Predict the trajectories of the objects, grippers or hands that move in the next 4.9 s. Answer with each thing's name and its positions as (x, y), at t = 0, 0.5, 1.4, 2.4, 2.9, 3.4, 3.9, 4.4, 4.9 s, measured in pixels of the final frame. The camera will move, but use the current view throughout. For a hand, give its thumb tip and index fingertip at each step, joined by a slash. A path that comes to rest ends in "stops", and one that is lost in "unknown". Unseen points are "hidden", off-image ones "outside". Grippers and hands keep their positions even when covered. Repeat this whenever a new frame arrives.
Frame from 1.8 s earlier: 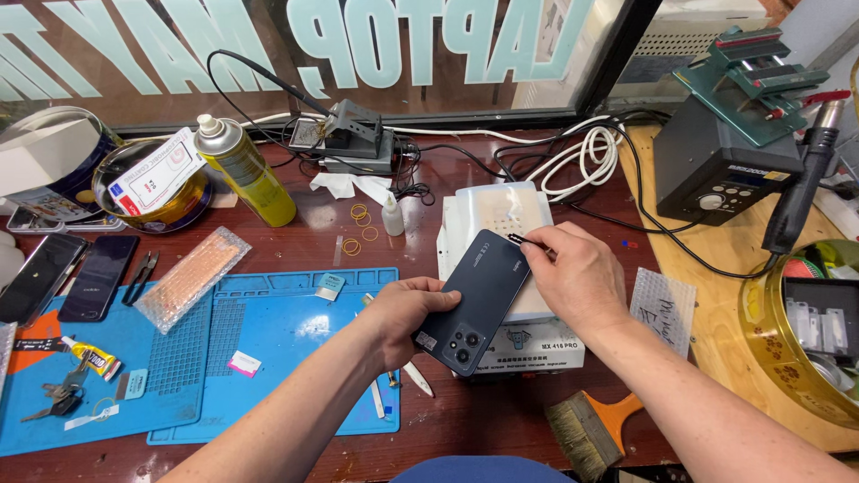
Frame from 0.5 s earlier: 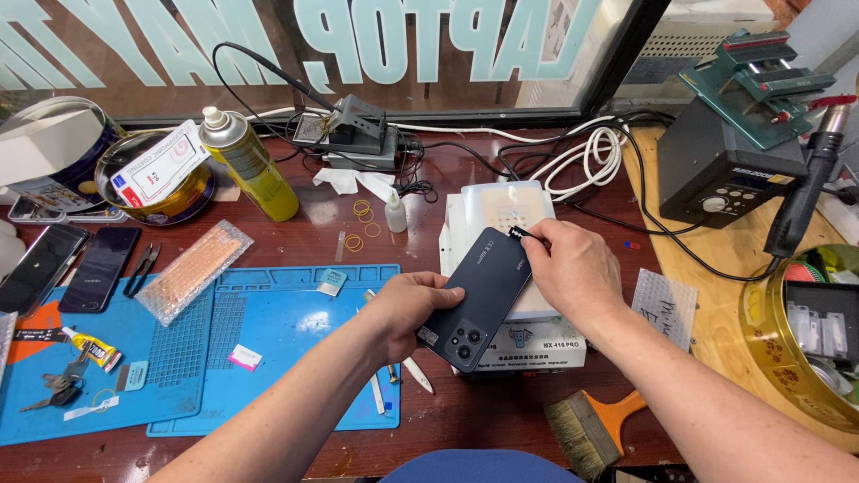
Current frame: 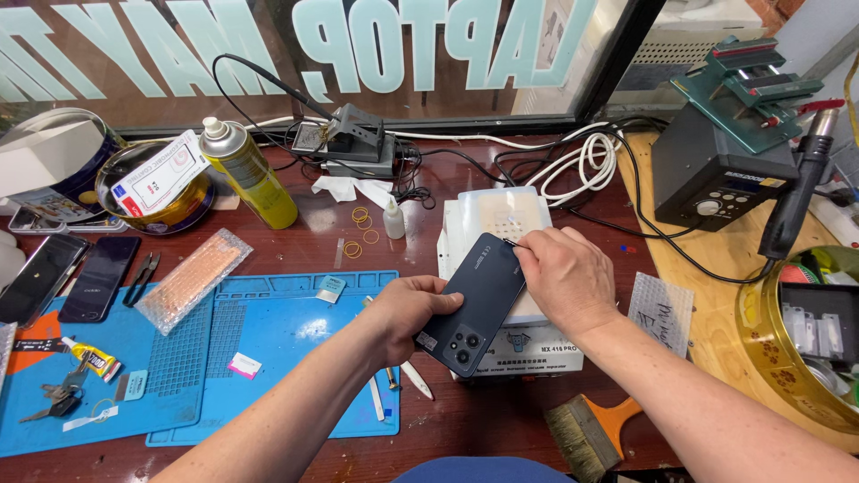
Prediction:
dark blue Redmi smartphone: (474, 305) (473, 305) (474, 305) (476, 305) (465, 293) (427, 254) (457, 249) (511, 265) (510, 293)
black razor blade: (511, 243) (514, 242) (511, 235) (526, 244) (549, 233) (524, 285) (553, 288) (573, 241) (551, 262)
left hand: (461, 296)/(463, 300) (460, 297)/(462, 300) (461, 297)/(463, 301) (459, 298)/(461, 300) (445, 283)/(454, 286) (412, 259)/(424, 254) (428, 219)/(449, 226) (456, 247)/(465, 257) (469, 297)/(464, 297)
right hand: (518, 252)/(527, 255) (521, 254)/(526, 255) (516, 246)/(528, 249) (535, 251)/(540, 252) (549, 240)/(550, 241) (532, 292)/(536, 280) (559, 298)/(567, 298) (575, 251)/(564, 261) (553, 268)/(560, 265)

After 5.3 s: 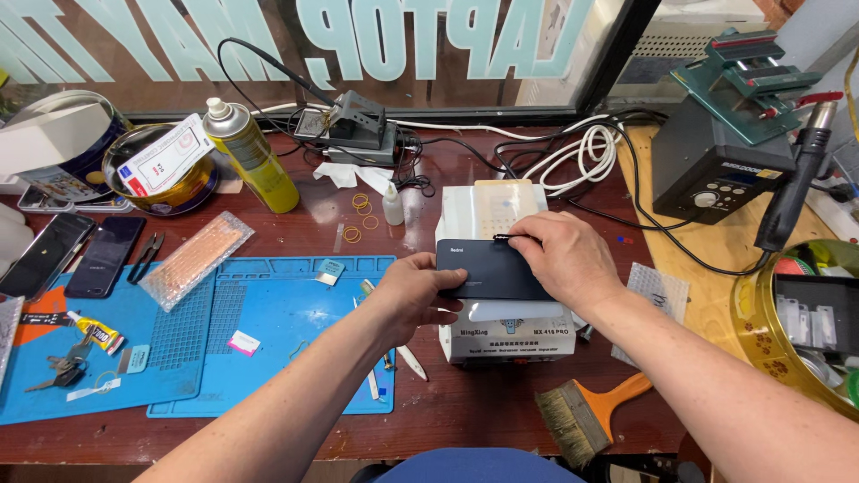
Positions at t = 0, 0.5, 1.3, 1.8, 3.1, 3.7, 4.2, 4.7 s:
black razor blade: (506, 237) (499, 241) (493, 236) (492, 235) (493, 235) (485, 237) (483, 237) (508, 197)
left hand: (465, 273)/(459, 273) (464, 274)/(461, 278) (466, 274)/(465, 277) (463, 270)/(458, 259) (461, 270)/(455, 255) (460, 270)/(444, 252) (460, 269)/(445, 252) (461, 272)/(450, 256)
right hand: (514, 242)/(515, 237) (509, 242)/(510, 240) (502, 239)/(504, 235) (499, 238)/(501, 234) (499, 235)/(500, 231) (492, 240)/(492, 235) (490, 240)/(494, 235) (517, 207)/(514, 200)

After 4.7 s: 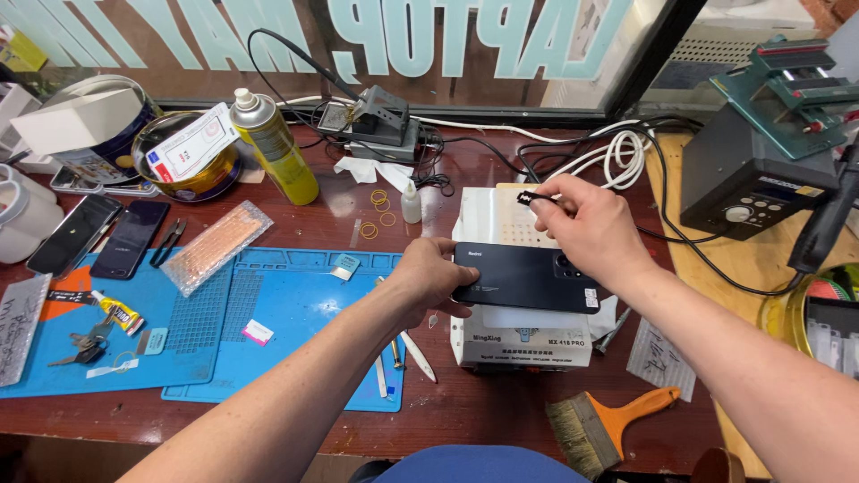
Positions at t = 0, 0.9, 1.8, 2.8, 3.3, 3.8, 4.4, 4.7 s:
dark blue Redmi smartphone: (523, 278) (523, 276) (520, 269) (495, 256) (490, 200) (530, 192) (516, 219) (511, 216)
black razor blade: (530, 199) (510, 237) (512, 231) (546, 207) (582, 178) (571, 180) (557, 182) (511, 176)
perforated translucent silicone pad: (521, 233) (521, 233) (521, 233) (521, 233) (521, 233) (546, 226) (522, 261) (522, 261)
left hand: (477, 272)/(467, 255) (477, 271)/(461, 251) (475, 258)/(471, 246) (440, 244)/(451, 231) (440, 194)/(449, 187) (477, 188)/(480, 185) (468, 210)/(473, 206) (473, 208)/(471, 204)
right hand: (539, 209)/(537, 202) (516, 242)/(512, 232) (517, 235)/(519, 227) (553, 216)/(553, 213) (588, 191)/(592, 188) (541, 273)/(540, 260) (565, 189)/(569, 180) (518, 179)/(523, 174)

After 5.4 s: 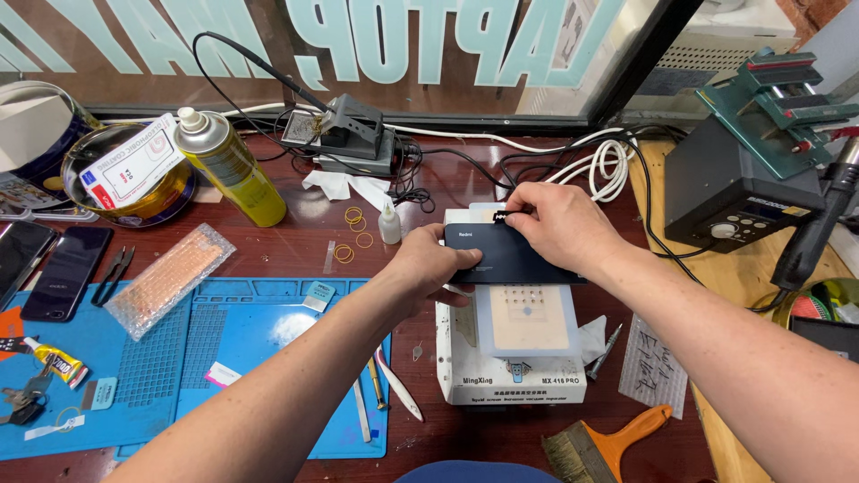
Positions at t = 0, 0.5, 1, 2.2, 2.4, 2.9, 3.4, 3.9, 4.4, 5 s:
black razor blade: (503, 216) (503, 220) (505, 223) (499, 236) (498, 233) (498, 228) stops
right hand: (510, 220)/(514, 210) (510, 221)/(514, 214) (510, 226)/(515, 220) (511, 236)/(513, 231) (511, 235)/(512, 230) (510, 234)/(511, 227) (506, 223)/(510, 218) (505, 231)/(508, 225) (502, 222)/(504, 216) (503, 229)/(504, 219)

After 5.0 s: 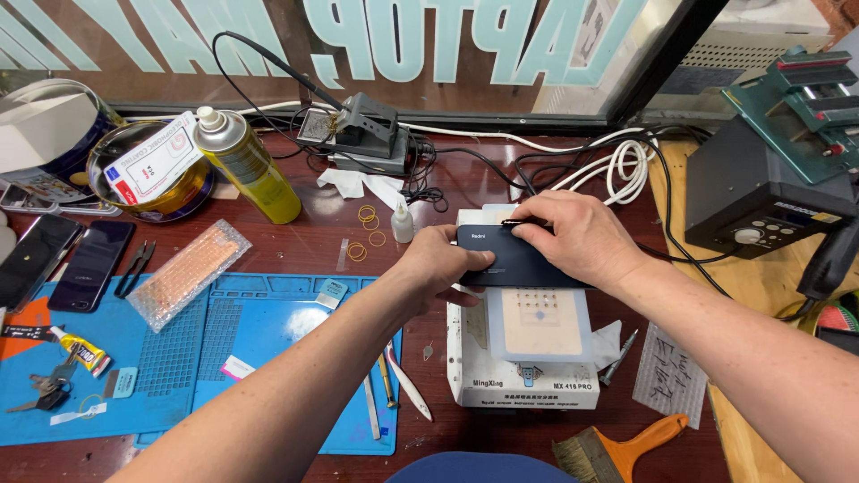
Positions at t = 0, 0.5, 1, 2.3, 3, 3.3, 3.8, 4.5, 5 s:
small translucent dropper bottle: (403, 224) (403, 224) (403, 224) (403, 224) (391, 214) (453, 160) (575, 228) (565, 246) (596, 182)
left hand: (493, 256)/(485, 251) (492, 256)/(484, 249) (493, 256)/(487, 251) (497, 255)/(486, 247) (407, 223)/(393, 205) (464, 144)/(442, 148) (484, 205)/(490, 199) (489, 216)/(500, 214) (487, 168)/(482, 170)
right hand: (518, 229)/(520, 219) (520, 223)/(525, 219) (508, 223)/(514, 219) (503, 224)/(506, 216) (576, 191)/(580, 197) (542, 193)/(553, 135) (560, 247)/(574, 213) (555, 256)/(561, 237) (575, 194)/(579, 165)

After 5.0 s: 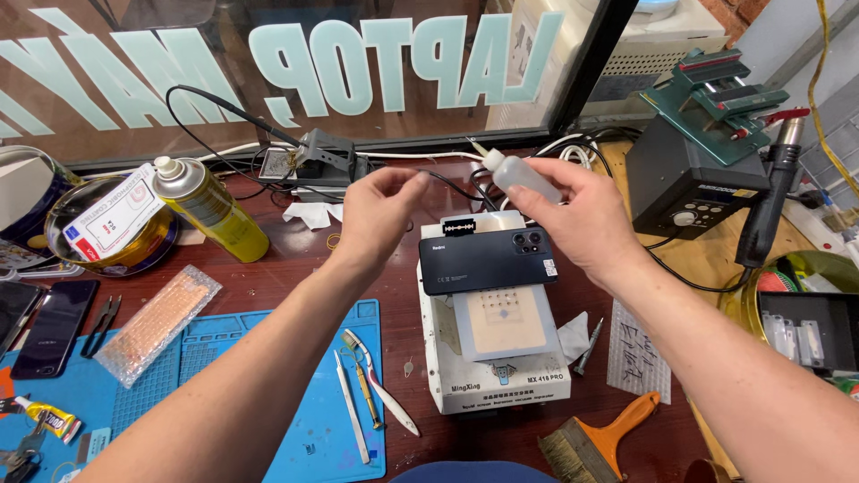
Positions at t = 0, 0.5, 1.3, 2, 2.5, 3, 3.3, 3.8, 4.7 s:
dark blue Redmi smartphone: (487, 262) (487, 262) (487, 262) (479, 256) (478, 256) (480, 255) (470, 264) stops
black razor blade: (459, 227) (454, 221) (457, 192) (469, 226) (468, 225) (481, 192) (454, 201) stops
small translucent dropper bottle: (523, 180) (293, 229) (266, 267) stops
left hand: (434, 181)/(431, 183) (305, 228)/(295, 220) (274, 287)/(247, 282) (438, 264)/(426, 258) (437, 261)/(428, 256) (436, 256)/(419, 248) (437, 177)/(440, 199) (452, 182)/(445, 199) (442, 193)/(439, 202)
right hand: (510, 193)/(512, 168) (446, 230)/(441, 193) (464, 198)/(468, 192) (472, 230)/(474, 224) (475, 229)/(475, 224) (486, 197)/(485, 193) (464, 199)/(461, 206) (465, 195)/(462, 199) (448, 204)/(453, 200)

